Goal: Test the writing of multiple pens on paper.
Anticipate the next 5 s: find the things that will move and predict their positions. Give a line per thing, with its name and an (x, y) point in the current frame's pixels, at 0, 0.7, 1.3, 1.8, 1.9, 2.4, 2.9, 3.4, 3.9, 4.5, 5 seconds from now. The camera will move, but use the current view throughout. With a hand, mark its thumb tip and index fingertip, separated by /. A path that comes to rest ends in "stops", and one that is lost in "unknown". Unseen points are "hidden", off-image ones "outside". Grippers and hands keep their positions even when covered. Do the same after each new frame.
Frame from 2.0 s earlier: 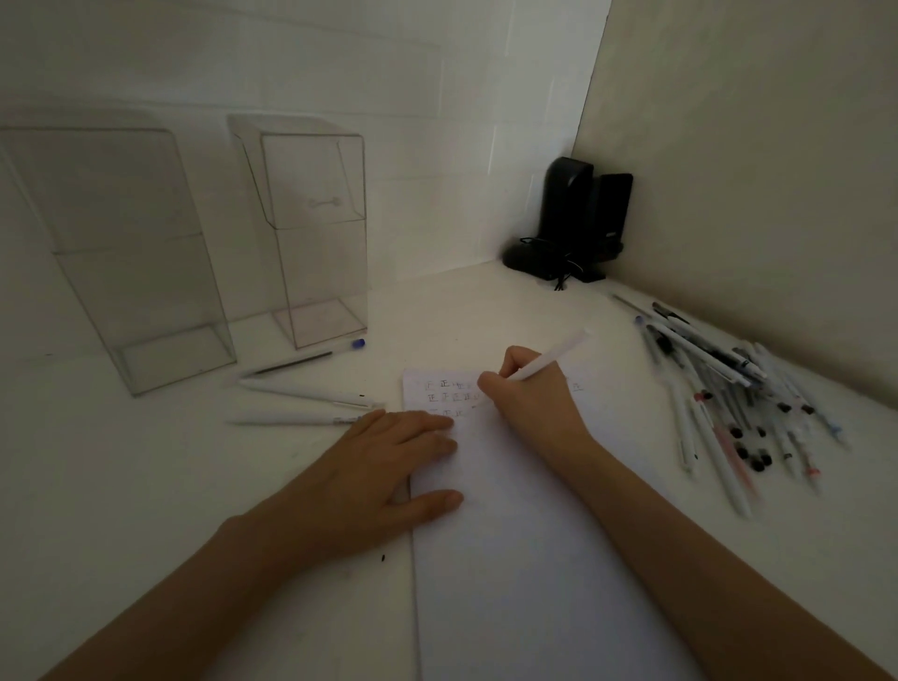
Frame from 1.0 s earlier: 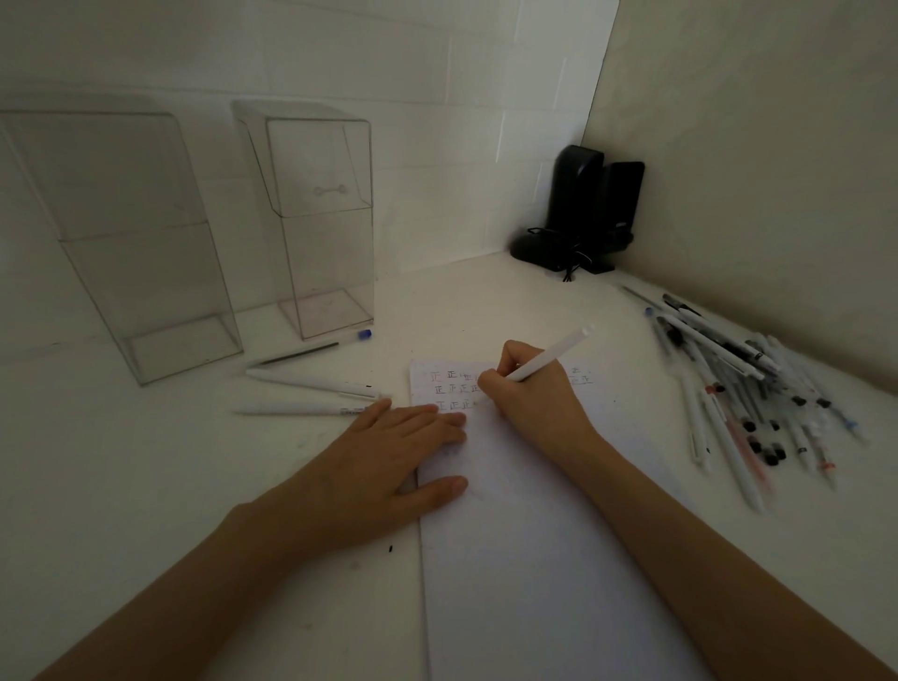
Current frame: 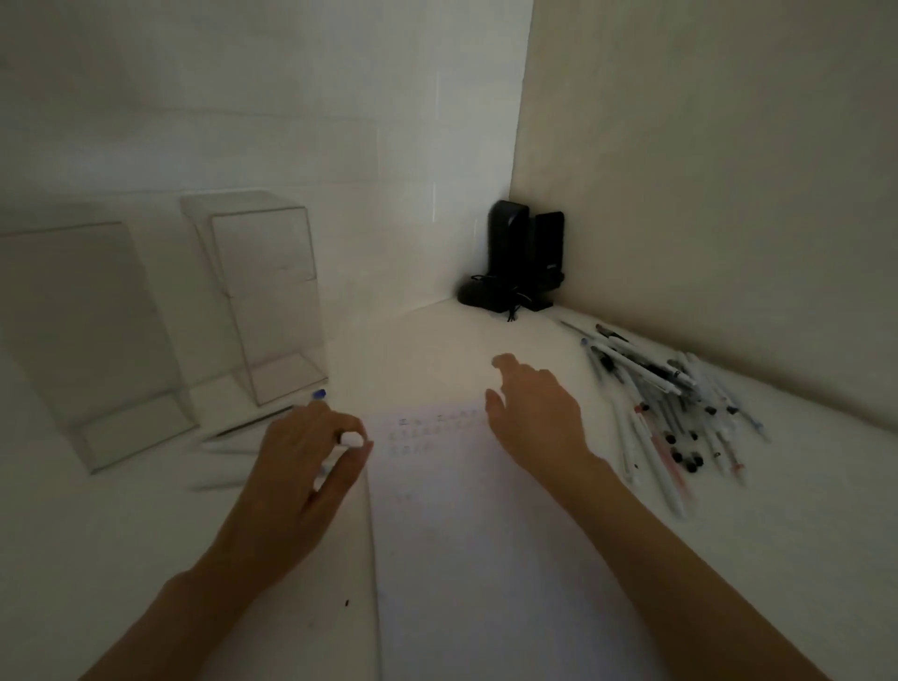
white retractable pen: (341, 438) (308, 453) (277, 466) stops
white pen with dark label: (624, 442) (587, 380) (426, 471) (434, 438) (476, 398) (466, 464) (470, 387) (473, 396) (476, 391) (478, 390) (367, 457)
left hand: (364, 436)/(365, 446) (371, 458)/(348, 443) (399, 464)/(396, 452) (399, 457)/(394, 443) (413, 477)/(401, 433) (422, 521)/(416, 468) (418, 523)/(420, 462) (417, 520)/(428, 479) (417, 518)/(429, 475) (415, 520)/(427, 478) (391, 456)/(403, 422)
right hand: (493, 381)/(494, 351) (590, 384)/(596, 395) (436, 467)/(441, 462) (455, 420)/(439, 407) (466, 401)/(444, 401) (437, 453)/(448, 431) (425, 402)/(436, 407) (441, 414)/(459, 418) (444, 412)/(465, 415) (446, 406)/(466, 417) (400, 424)/(390, 397)

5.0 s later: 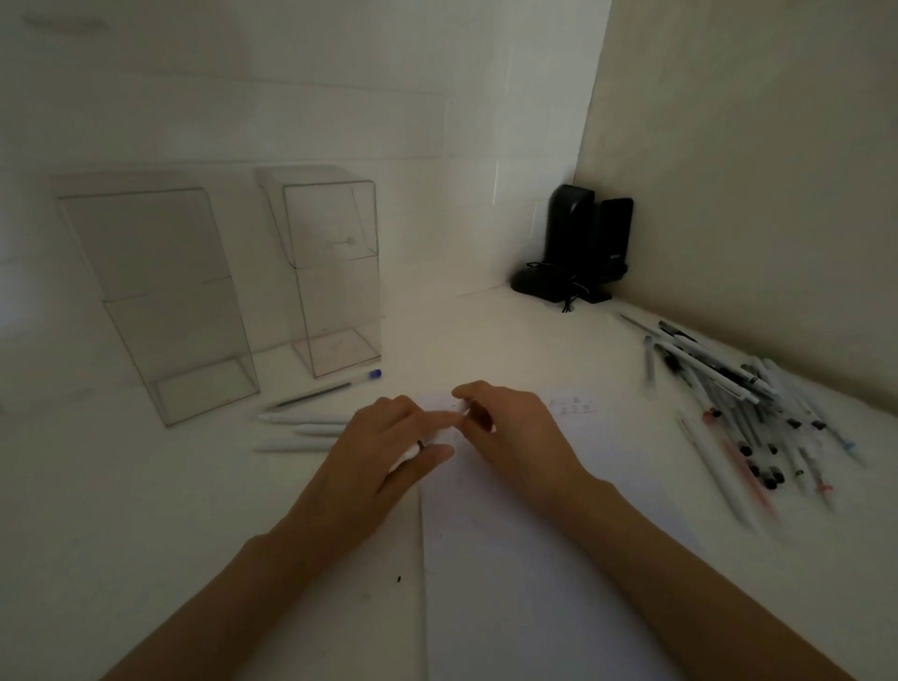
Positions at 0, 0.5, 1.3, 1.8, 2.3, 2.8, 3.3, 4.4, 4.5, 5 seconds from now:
white pen with dark label: (432, 437) (405, 441) (404, 447) (325, 474) stops
white pen with blue mark: (714, 469) (670, 449) (585, 411) (540, 426) (563, 392) (567, 385) (560, 382) (573, 423) (657, 450) outside
left hand: (451, 438)/(463, 405) (442, 422)/(428, 432) (440, 446)/(421, 444) (456, 467)/(439, 453) (489, 539)/(509, 477) (489, 534)/(498, 482) (485, 529)/(490, 477) (540, 495)/(539, 432) (625, 560)/(616, 456) outside
right hand: (455, 407)/(445, 380) (695, 435)/(706, 418) (518, 402)/(556, 423) (501, 416)/(528, 398) (512, 383)/(512, 393) (510, 403)/(530, 410) (506, 411)/(528, 411) (542, 389)/(558, 385) (615, 407)/(626, 417) outside

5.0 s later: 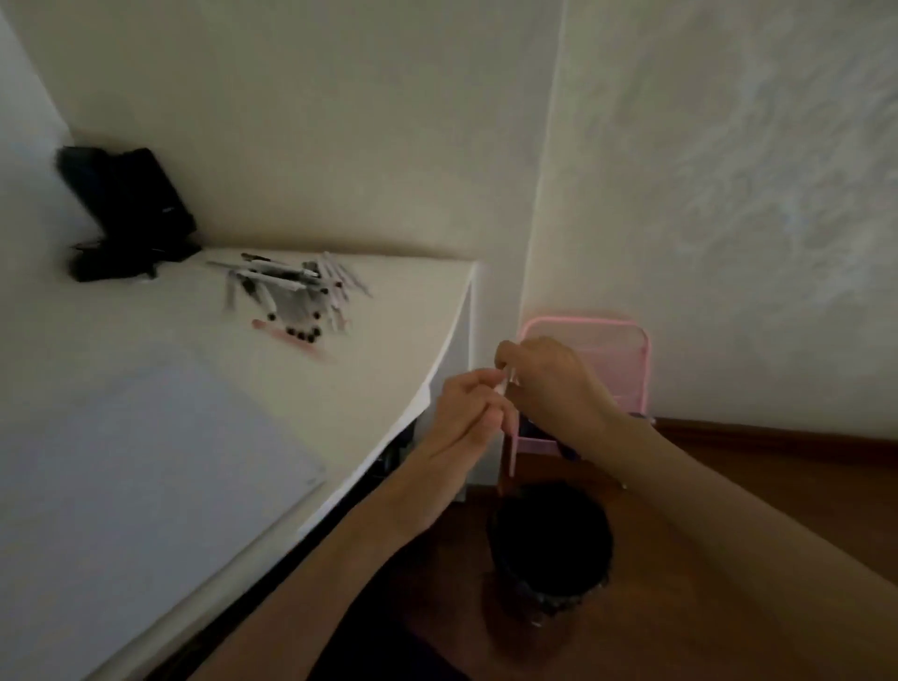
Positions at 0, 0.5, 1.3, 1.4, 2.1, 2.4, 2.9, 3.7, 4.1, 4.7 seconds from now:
white pen with blue mark: (505, 382) (559, 497) hidden hidden hidden hidden hidden hidden hidden hidden
red gel pen: (284, 341) (284, 341) (284, 341) (278, 339) (104, 391) (101, 397) (123, 343) (89, 355) (82, 353) (45, 364)
left hand: (498, 410)/(520, 423) (472, 443)/(481, 442) (181, 389)/(202, 401) (136, 408)/(164, 419) (42, 440)/(39, 451) (63, 448)/(64, 460) (63, 458)/(44, 427) (58, 475)/(64, 426) (61, 474)/(66, 428) outside
right hand: (496, 377)/(502, 369) (585, 484)/(580, 480) (295, 333)/(312, 333) (305, 338)/(308, 337) (42, 418)/(80, 411) (41, 428)/(75, 420) (59, 352)/(75, 368) (59, 401)/(74, 392) (56, 401)/(73, 391) outside

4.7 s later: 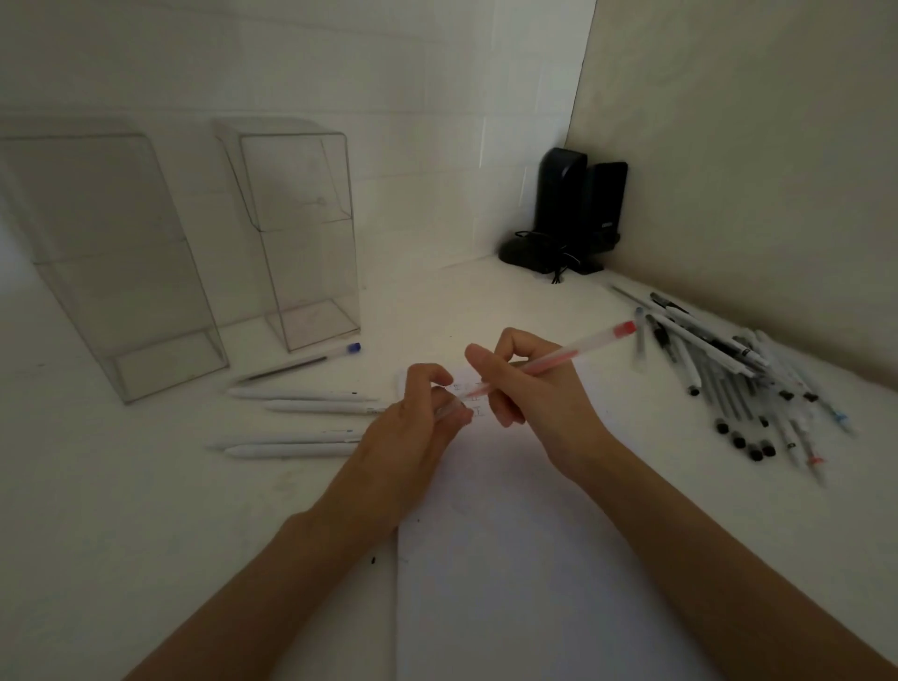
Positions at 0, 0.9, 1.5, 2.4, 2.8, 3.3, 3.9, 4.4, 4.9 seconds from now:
red gel pen: (544, 362) (614, 419) outside hidden hidden hidden hidden hidden hidden
clear black gel pen: hidden hidden hidden hidden hidden (744, 430) (689, 359) (527, 367) (541, 390)
clear black gel pen: hidden hidden hidden hidden hidden (745, 414) (618, 394) (499, 400) (499, 400)
white sheet of paper: (525, 515) (525, 515) (525, 515) (525, 515) (545, 549) (560, 545) (570, 551) (554, 529) (554, 529)
left hand: (466, 398)/(454, 379) (557, 466)/(520, 476) outside (708, 522)/(669, 467) (554, 491)/(547, 467) (540, 503)/(541, 481) (533, 441)/(508, 378) (479, 410)/(448, 357) (497, 413)/(488, 402)
right hand: (473, 345)/(493, 378) (533, 411)/(558, 444) outside (814, 426)/(813, 434) (727, 404)/(732, 377) (777, 464)/(774, 438) (698, 386)/(690, 414) (566, 373)/(551, 356) (556, 379)/(551, 387)

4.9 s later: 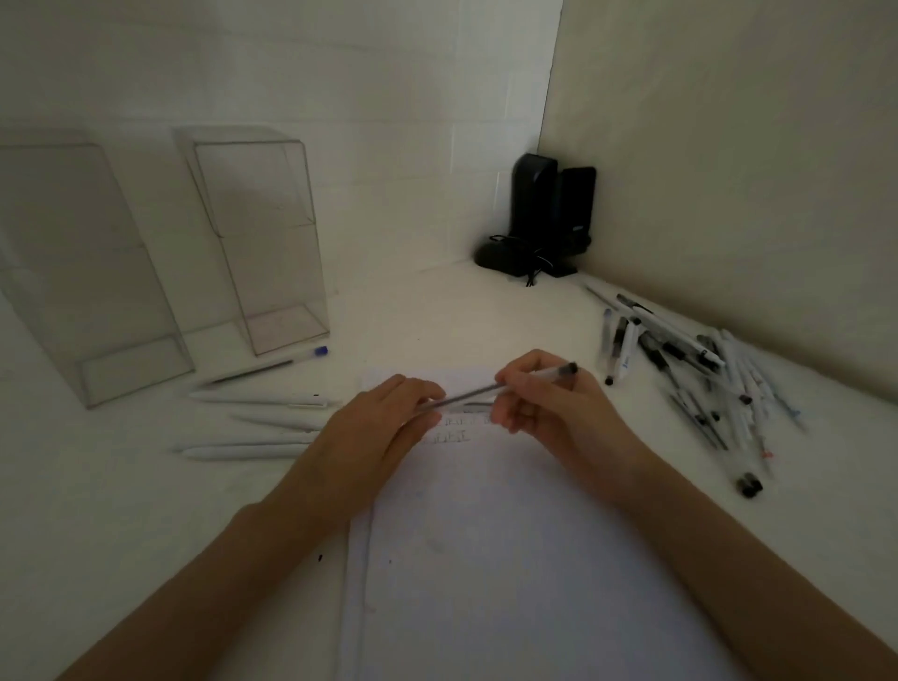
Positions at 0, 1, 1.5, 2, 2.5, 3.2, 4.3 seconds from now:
clear black gel pen: (491, 389) (494, 409) (539, 396) (528, 383) (528, 383) (526, 384) (502, 413)
left hand: (446, 412)/(444, 402) (474, 438)/(444, 418) (478, 512)/(470, 430) (482, 523)/(493, 438) (478, 515)/(491, 439) (477, 516)/(492, 440) (456, 442)/(444, 439)
right hand: (504, 378)/(501, 386) (485, 397)/(485, 408) (477, 407)/(500, 412) (476, 399)/(494, 413) (479, 405)/(502, 411) (475, 407)/(503, 414) (456, 386)/(475, 417)

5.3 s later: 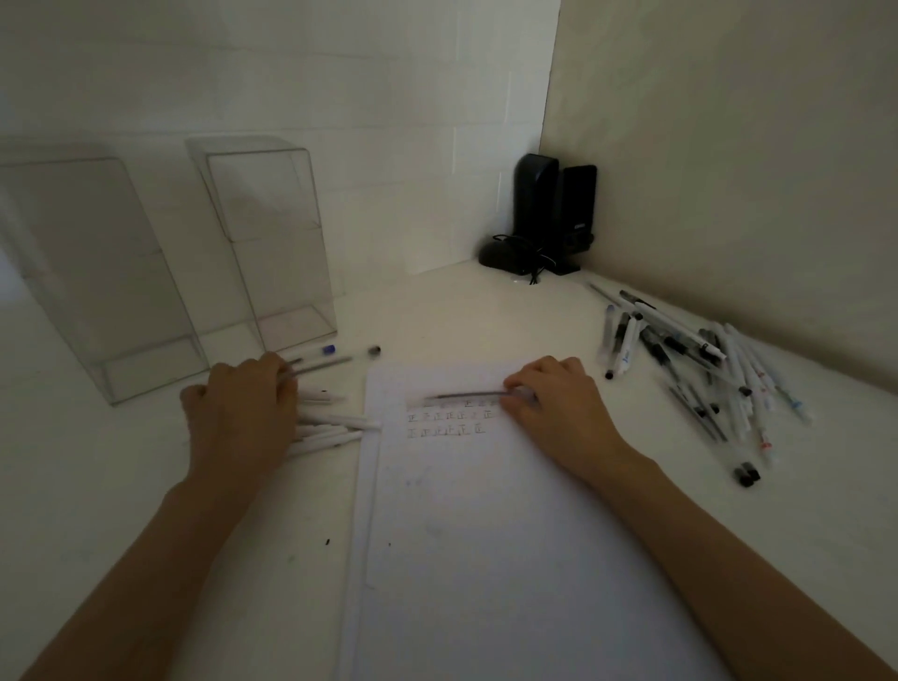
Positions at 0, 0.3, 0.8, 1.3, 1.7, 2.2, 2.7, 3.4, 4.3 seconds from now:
clear black gel pen: (471, 396) (468, 372) (501, 408) (548, 373) (564, 377) (544, 378) (541, 379) (529, 397) (785, 421)
left hand: (279, 375)/(277, 375) (377, 377)/(359, 352) (455, 421)/(455, 430) (464, 419)/(439, 381) (483, 510)/(495, 433) (482, 494)/(500, 441) (484, 494)/(502, 440) (461, 429)/(449, 407) (682, 493)/(661, 426)
right hand: (504, 392)/(503, 381) (496, 375)/(488, 369) (460, 398)/(471, 409) (504, 367)/(485, 375) (506, 396)/(530, 404) (493, 403)/(516, 407) (490, 405)/(516, 408) (492, 394)/(479, 411) (737, 364)/(722, 415)

